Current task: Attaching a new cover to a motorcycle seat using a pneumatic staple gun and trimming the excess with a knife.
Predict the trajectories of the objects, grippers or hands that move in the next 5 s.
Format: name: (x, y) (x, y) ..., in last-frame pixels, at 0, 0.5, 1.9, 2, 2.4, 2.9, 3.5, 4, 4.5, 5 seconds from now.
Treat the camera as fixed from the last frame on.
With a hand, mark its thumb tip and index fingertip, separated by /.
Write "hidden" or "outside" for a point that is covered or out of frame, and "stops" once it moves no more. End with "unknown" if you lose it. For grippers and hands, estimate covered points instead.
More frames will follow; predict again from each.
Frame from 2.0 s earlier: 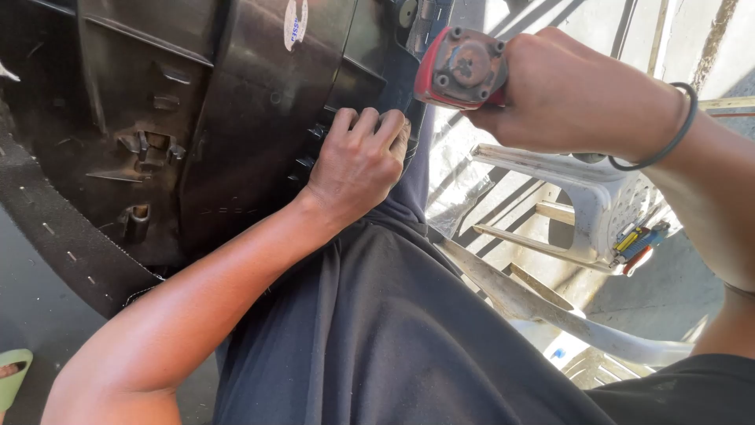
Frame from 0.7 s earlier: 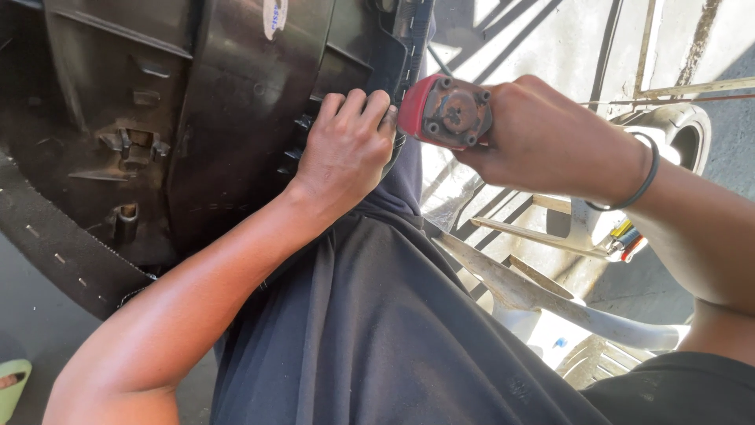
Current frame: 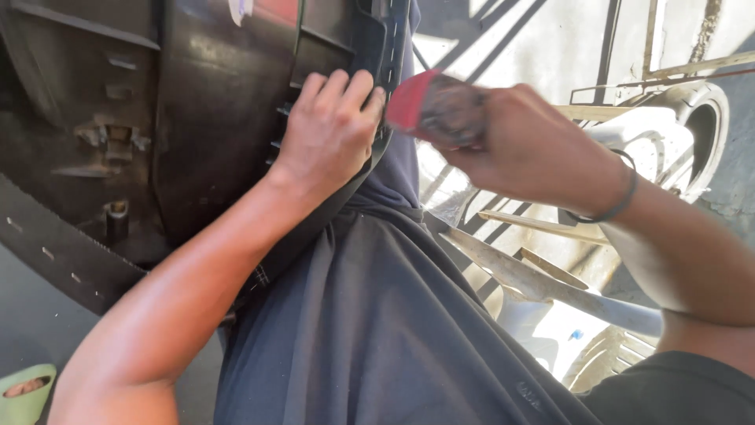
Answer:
black motorcycle seat with cover: (201, 100) (213, 59) (225, 75) (228, 77) (233, 72) (231, 71) (235, 76) (234, 77) (228, 64) (237, 46)
red pneumatic staple gun: (436, 110) (523, 112) (447, 68) (455, 67) (502, 123) (487, 125) (466, 126) (446, 116) (454, 110) (508, 173)
left hand: (356, 108)/(372, 100) (425, 71)/(381, 87) (373, 79)/(392, 67) (374, 66)/(392, 67) (402, 91)/(382, 99) (397, 93)/(388, 96) (372, 84)/(391, 89) (364, 82)/(386, 87) (360, 84)/(384, 83) (376, 27)/outside
right hand: (429, 139)/(422, 146) (507, 143)/(516, 119) (475, 105)/(479, 92) (471, 100)/(479, 101) (480, 149)/(493, 132) (465, 153)/(472, 137) (478, 158)/(469, 126) (466, 147)/(460, 131) (464, 143)/(463, 120) (487, 185)/(495, 174)

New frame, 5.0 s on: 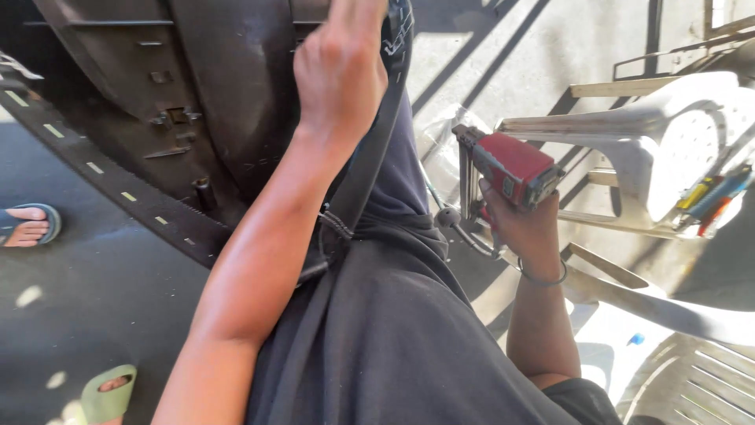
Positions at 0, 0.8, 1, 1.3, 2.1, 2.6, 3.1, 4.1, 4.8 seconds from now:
black motorcycle seat with cover: (218, 83) (236, 69) (240, 68) (259, 71) (269, 83) (235, 78) (209, 78) (271, 91) (276, 93)
red pneumatic staple gun: (510, 169) (475, 119) (490, 110) (473, 115) (437, 113) (535, 92) (478, 132) (430, 119) (424, 148)
left hand: (347, 43)/outside (363, 93)/(362, 113) (411, 105)/(379, 123) (371, 110)/(379, 128) (364, 108)/(374, 126) (360, 87)/(371, 104) (374, 119)/(360, 132) (352, 109)/(358, 129) (355, 110)/(361, 122)
right hand: (487, 183)/(497, 171) (471, 145)/(467, 120) (477, 139)/(492, 128) (465, 146)/(476, 137) (450, 143)/(452, 121) (508, 113)/(526, 107) (456, 157)/(482, 159) (459, 153)/(450, 120) (457, 182)/(427, 132)

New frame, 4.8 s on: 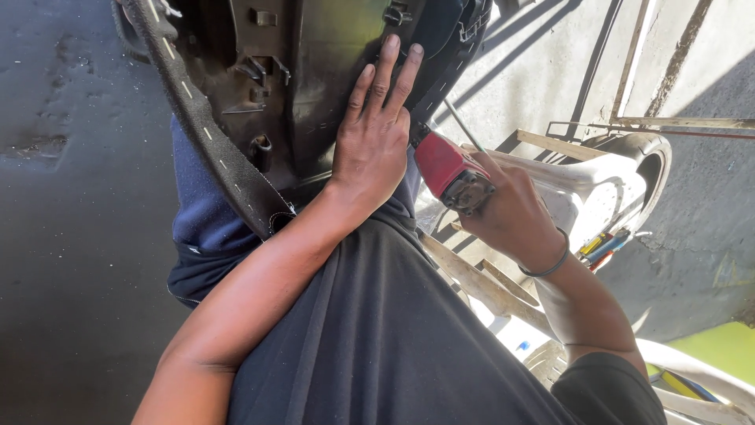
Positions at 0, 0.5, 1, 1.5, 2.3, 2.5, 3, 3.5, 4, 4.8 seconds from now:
black motorcycle seat with cover: (313, 71) (312, 76) (311, 74) (316, 88) (314, 90) (316, 94) (318, 92) (314, 95) (330, 86) (742, 182)
red pneumatic staple gun: (449, 171) (451, 206) (436, 195) (438, 227) (417, 213) (415, 233) (414, 228) (404, 237) (456, 220) (593, 212)
left hand: (392, 115)/(392, 128) (375, 125)/(384, 114) (372, 121)/(406, 68) (368, 130)/(412, 73) (369, 131)/(383, 105) (367, 125)/(419, 71) (374, 125)/(418, 71) (376, 126)/(417, 70) (388, 145)/(379, 155) (534, 206)/(587, 156)
right hand: (470, 208)/(459, 159) (457, 237)/(457, 196) (429, 224)/(445, 184) (446, 254)/(444, 210) (440, 230)/(435, 216) (441, 254)/(419, 216) (407, 255)/(420, 216) (417, 264)/(410, 226) (452, 245)/(446, 236) (581, 225)/(562, 235)

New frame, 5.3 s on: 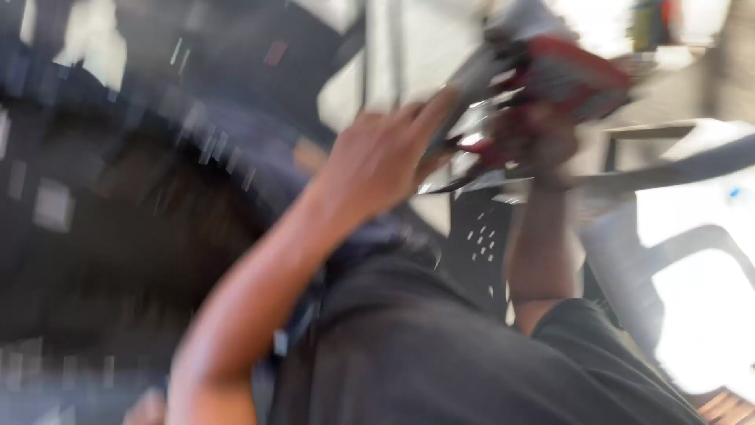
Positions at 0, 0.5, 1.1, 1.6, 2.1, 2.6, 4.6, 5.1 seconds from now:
black motorcycle seat with cover: (100, 242) (106, 246) (145, 190) stops
red pneumatic staple gun: (549, 89) (462, 139) (575, 81) (508, 40) (494, 66) (492, 66) (506, 71) (546, 42)
left hand: (452, 155)/(453, 91) (342, 132)/(321, 127) (497, 123)/(494, 67) (465, 113)/(433, 109) (463, 128)/(433, 126) (459, 130)/(431, 123) (463, 134)/(445, 122) (447, 73)/(441, 34)
right hand: (529, 113)/(518, 123) (458, 136)/(453, 142) (577, 90)/(543, 128) (641, 52)/(630, 66) (661, 21)/(659, 9) (656, 21)/(664, 14) (494, 101)/(491, 65) (557, 63)/(541, 65)

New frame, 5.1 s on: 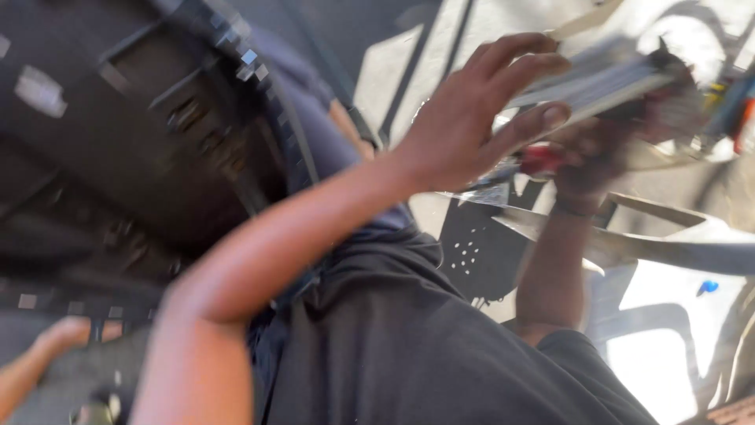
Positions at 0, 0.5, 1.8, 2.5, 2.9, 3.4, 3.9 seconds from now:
black motorcycle seat with cover: (106, 153) (198, 169) (216, 172) (206, 174) (156, 113) (98, 90) (130, 84)
red pneumatic staple gun: (613, 100) (436, 233) (367, 252) (425, 207) (457, 156) (411, 161) (411, 161)
left hand: (546, 113)/(549, 70) (312, 215)/(285, 206) (305, 204)/(305, 210) (326, 210)/(305, 209) (327, 219)/(297, 203) (301, 240)/(275, 216) (23, 228)/outside
right hand: (613, 123)/(595, 119) (437, 257)/(422, 222) (376, 271)/(377, 236) (413, 230)/(416, 207) (440, 145)/(445, 151) (392, 100)/(408, 94) (267, 16)/outside

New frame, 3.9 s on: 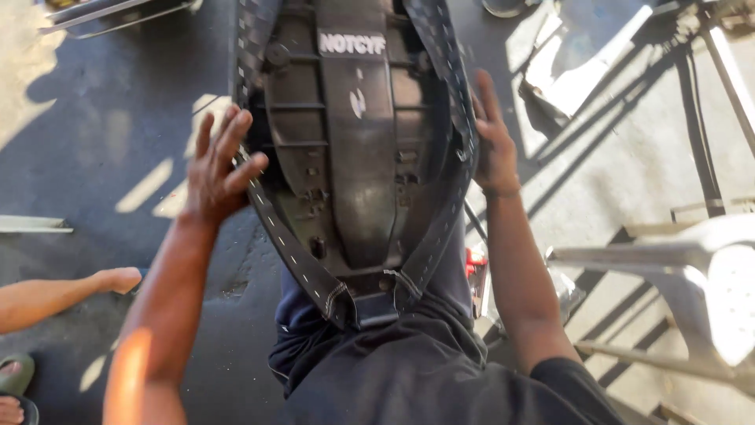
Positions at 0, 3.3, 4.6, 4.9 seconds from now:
black motorcycle seat with cover: (356, 124) hidden (367, 160) (367, 160)
gray utility knife: hidden outside (561, 203) (560, 196)
right hand: (477, 122)/(483, 77) outside (587, 205)/(529, 187) (580, 204)/(546, 166)

